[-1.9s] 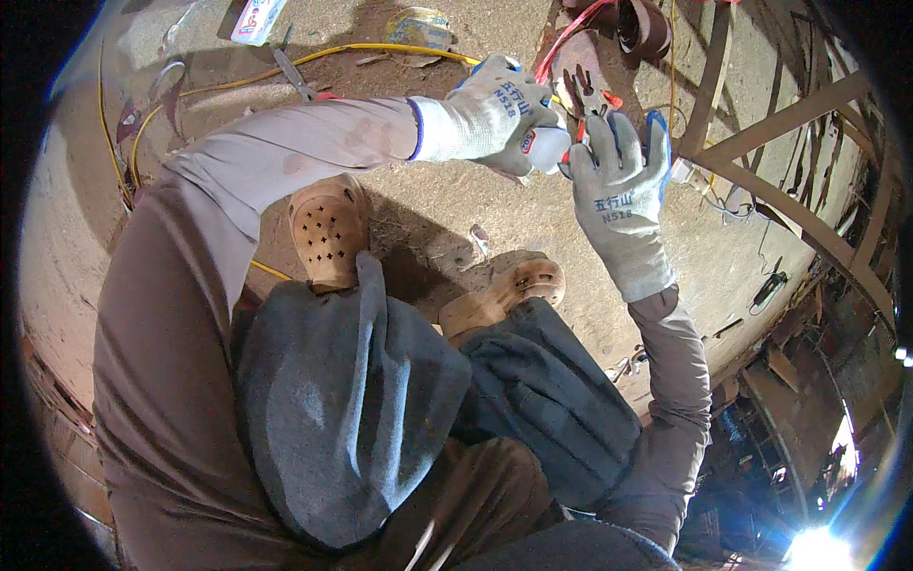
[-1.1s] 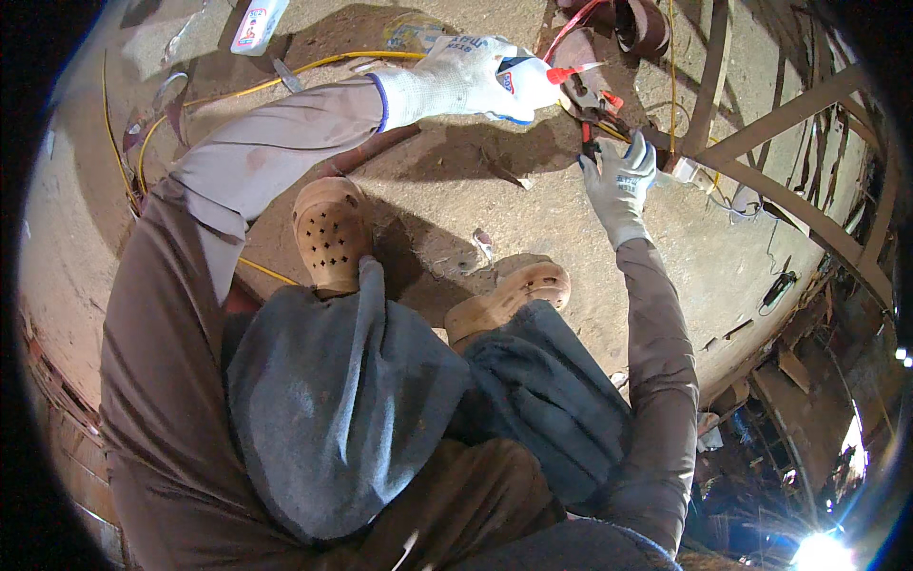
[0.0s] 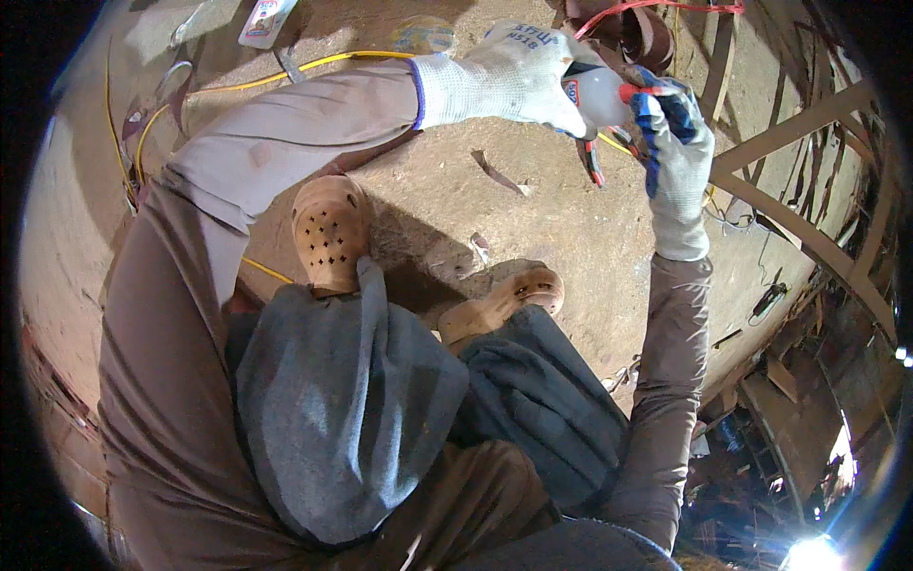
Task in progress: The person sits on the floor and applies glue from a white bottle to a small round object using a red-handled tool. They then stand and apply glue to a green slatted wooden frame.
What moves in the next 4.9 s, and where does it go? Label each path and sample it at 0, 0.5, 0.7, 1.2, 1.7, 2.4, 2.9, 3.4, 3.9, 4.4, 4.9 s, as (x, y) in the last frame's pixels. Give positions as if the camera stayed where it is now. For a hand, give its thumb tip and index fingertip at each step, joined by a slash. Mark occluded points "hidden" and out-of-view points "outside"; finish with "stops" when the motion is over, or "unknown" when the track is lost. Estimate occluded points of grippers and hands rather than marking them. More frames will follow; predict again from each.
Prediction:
white plastic glue bottle: (592, 97) (597, 100) (607, 100) (604, 104) (607, 114) (602, 118) (602, 118) (604, 123) (587, 117) (574, 114) (584, 121)
red nozzle cap with thin clear tip: (638, 93) (647, 97) (656, 98) (654, 107) (656, 113) (659, 124) (654, 120) (655, 130) (704, 146) (661, 152) (630, 146)
left hand: (579, 135)/(574, 78) (576, 132)/(595, 73) (579, 135)/(592, 81) (582, 137)/(605, 80) (577, 146)/(589, 92) (581, 138)/(595, 88) (580, 145)/(597, 84) (585, 151)/(609, 92) (554, 136)/(574, 81) (549, 139)/(577, 82) (577, 137)/(585, 95)
right hand: (633, 94)/(633, 95) (634, 95)/(640, 99) (638, 100)/(648, 98) (657, 112)/(689, 67) (648, 121)/(711, 67) (638, 118)/(725, 80) (647, 123)/(718, 83) (641, 135)/(710, 84) (715, 151)/(712, 111) (677, 154)/(661, 131) (634, 151)/(701, 111)

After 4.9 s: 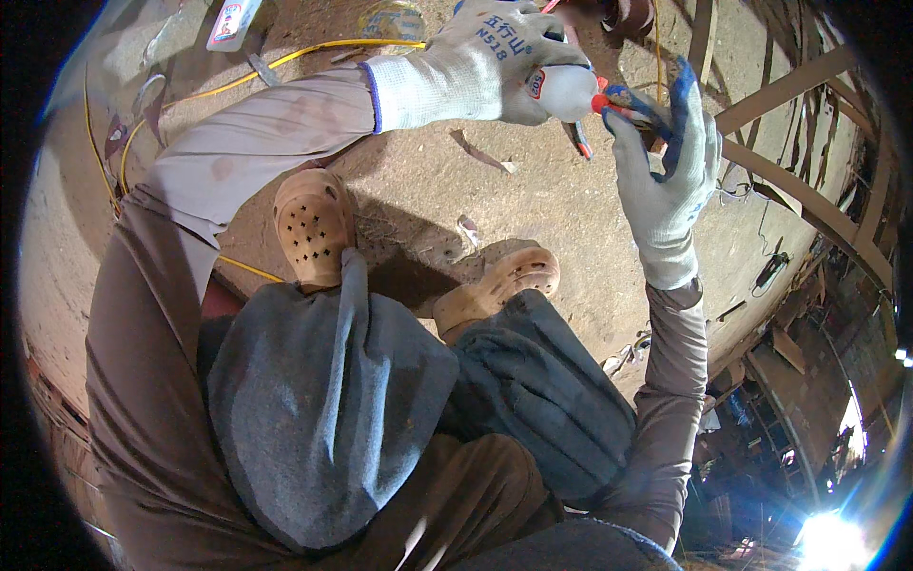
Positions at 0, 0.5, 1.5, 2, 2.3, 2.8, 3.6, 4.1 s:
white plastic glue bottle: (562, 90) (559, 89) (564, 66) (519, 51) (500, 47) hidden hidden outside
red nozzle cap with thin clear tip: (609, 107) (620, 102) (611, 121) (517, 113) stops
small round grey disc: (394, 24) (394, 24) (394, 24) (394, 24) hidden hidden (413, 4) hidden
left hand: (556, 106)/(561, 63) (549, 107)/(579, 58) (551, 85)/(569, 42) (512, 71)/(523, 26) (494, 66)/(499, 19) (422, 11)/outside (370, 1)/outside (364, 2)/outside
right hand: (617, 115)/(683, 67) (635, 105)/(699, 57) (623, 110)/(685, 82) (586, 142)/(606, 128) (566, 134)/(587, 115) (451, 86)/(459, 55) (414, 20)/outside outside

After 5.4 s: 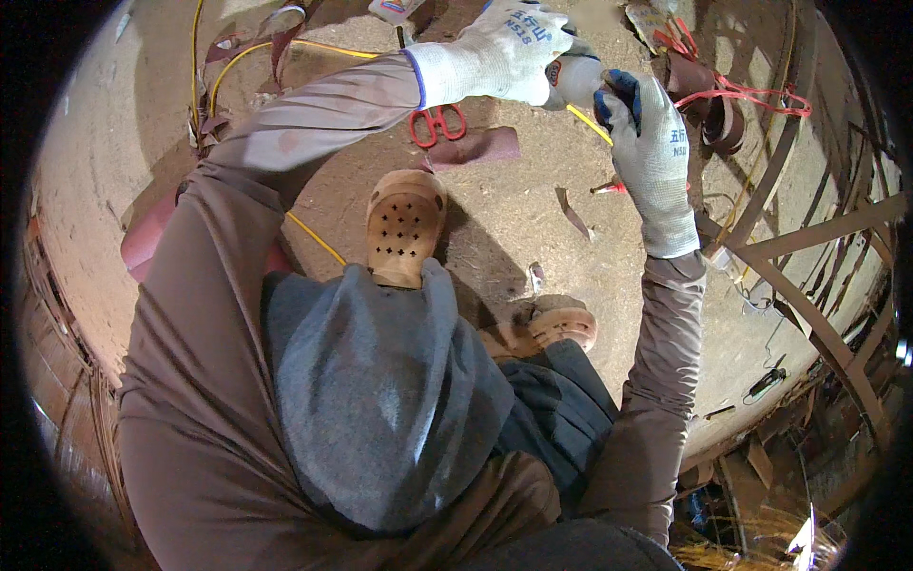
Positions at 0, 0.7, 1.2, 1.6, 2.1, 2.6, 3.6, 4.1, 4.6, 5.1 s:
white plastic glue bottle: (576, 79) (583, 79) (586, 77) (592, 101) (598, 89) (605, 68) (587, 78) (582, 77) (618, 107) (621, 121)
red nozzle cap: (684, 184) (684, 184) (684, 184) (684, 184) (684, 184) (684, 184) (704, 187) (712, 196) (723, 209) (736, 221)
small round grey disc: hidden hidden hidden hidden hidden (599, 156) (557, 251) stops
left hand: (563, 95)/(574, 60) (575, 98)/(583, 62) (575, 100)/(601, 60) (584, 110)/(608, 80) (582, 103)/(605, 64) (603, 93)/(611, 50) (584, 107)/(596, 63) (583, 109)/(591, 62) (602, 130)/(630, 85) (598, 152)/(615, 88)
right hand: (605, 98)/(614, 81) (612, 106)/(630, 78) (631, 140)/(645, 119) (626, 120)/(645, 86) (628, 106)/(662, 91) (612, 130)/(616, 127) (696, 187)/(705, 181) (746, 210)/(751, 195) (720, 215)/(751, 188) (747, 231)/(744, 201)

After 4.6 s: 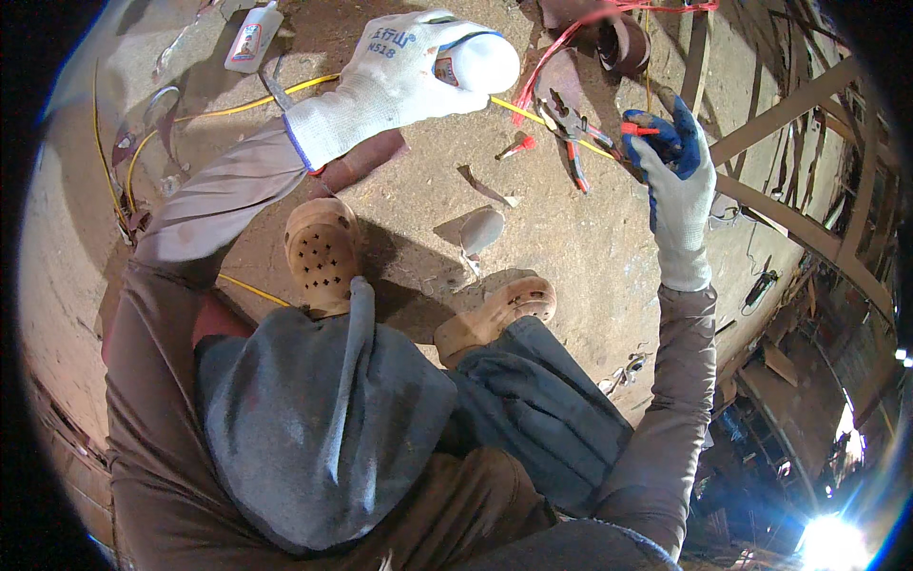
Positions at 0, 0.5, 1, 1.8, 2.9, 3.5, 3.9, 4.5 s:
white plastic glue bottle: (481, 64) (490, 78) (525, 99) (521, 116) (490, 164) (503, 139) (514, 132) (539, 121)
red nozzle cap: (638, 130) (652, 138) (603, 115) hidden (520, 188) (529, 158) (546, 155) (608, 134)
left hand: (473, 95)/(485, 36) (476, 118)/(472, 47) (508, 127)/(517, 70) (495, 119)/(512, 78) (465, 178)/(486, 133) (474, 170)/(476, 116) (508, 174)/(506, 109) (514, 169)/(513, 87)
right hand: (635, 137)/(664, 97) (667, 144)/(655, 114) (599, 126)/(621, 70) (542, 135)/(552, 73) (516, 187)/(534, 129) (535, 177)/(574, 124) (536, 173)/(577, 135) (597, 145)/(640, 94)

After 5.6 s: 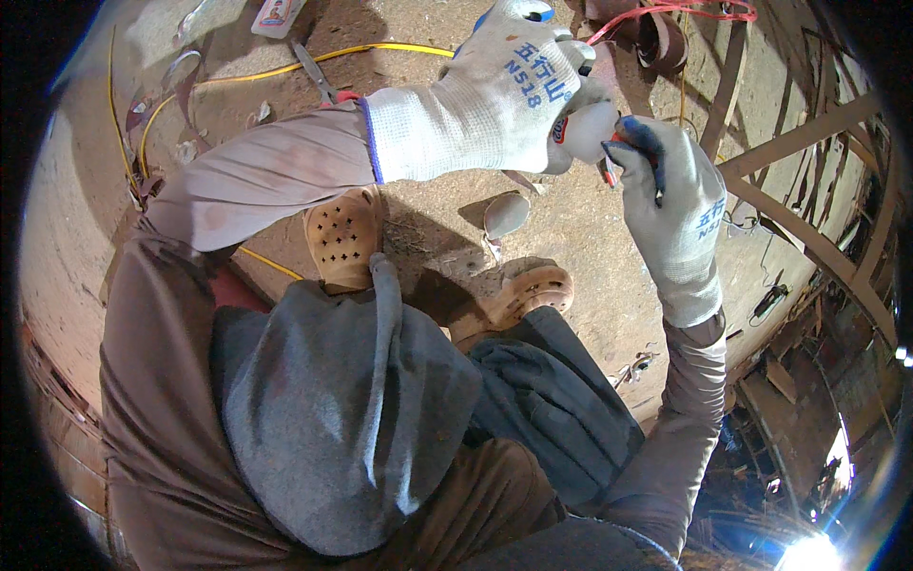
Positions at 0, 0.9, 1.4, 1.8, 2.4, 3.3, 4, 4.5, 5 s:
white plastic glue bottle: (586, 130) (614, 127) (612, 129) (615, 124) (605, 89) (475, 191) (492, 145) stops
red nozzle cap with thin clear tip: hidden hidden hidden hidden (548, 131) (548, 131) (548, 131) (576, 150) (555, 199)
red nozzle cap: (618, 137) (638, 136) (641, 139) (644, 137) (642, 98) (499, 201) (499, 154) stops
left hand: (572, 135)/(579, 84) outside/(535, 5) (602, 101)/(598, 111) (613, 75)/(596, 84) (589, 48)/(591, 47) (453, 205)/(480, 168) (452, 164)/(476, 99) (438, 282)/(457, 255) (443, 234)/(454, 205)
right hand: (624, 145)/(626, 115) (657, 130)/(637, 158) (651, 157)/(655, 133) (648, 143)/(648, 139) (651, 108)/(652, 87) (499, 236)/(514, 211) (571, 161)/(572, 141) (570, 155)/(579, 146) (551, 206)/(556, 201)

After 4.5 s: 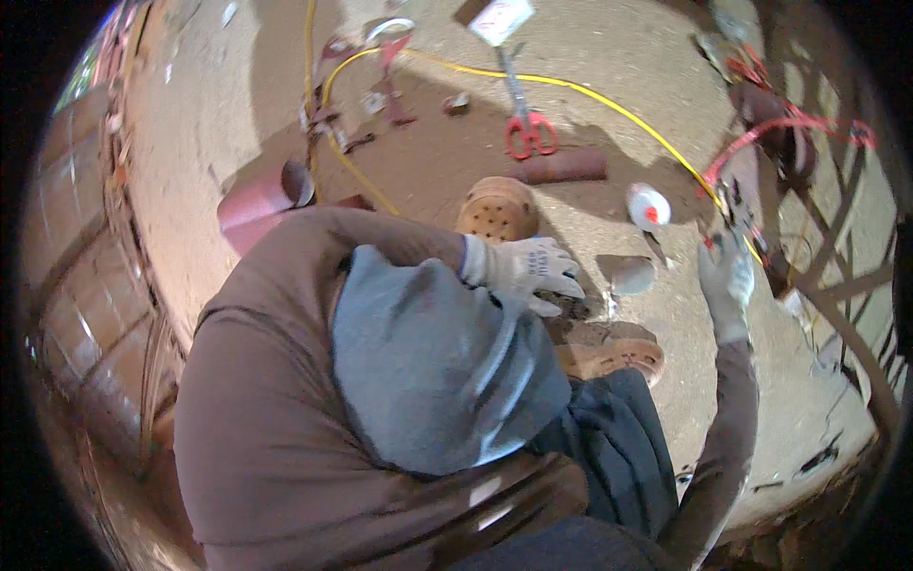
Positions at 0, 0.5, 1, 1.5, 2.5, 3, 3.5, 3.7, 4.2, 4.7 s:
red nozzle cap with thin clear tip: (708, 240) (678, 277) (691, 269) (680, 273) (708, 251) (693, 261) (663, 257) (651, 256) (625, 253) (639, 271)
left hand: (555, 311)/(581, 294) (577, 270)/(595, 249) (593, 235)/(610, 179) (571, 87)/(547, 17) (613, 222)/(662, 178) (665, 209)/(716, 219) (627, 232)/(654, 242) (619, 227)/(645, 235) (596, 220)/(611, 218) (612, 235)/(626, 231)
right hand: (701, 244)/(711, 239) (671, 284)/(677, 282) (684, 272)/(689, 272) (671, 281)/(679, 281) (715, 264)/(693, 244) (694, 279)/(681, 265) (631, 288)/(617, 278) (629, 270)/(615, 271) (615, 273)/(634, 249) (631, 275)/(639, 264)

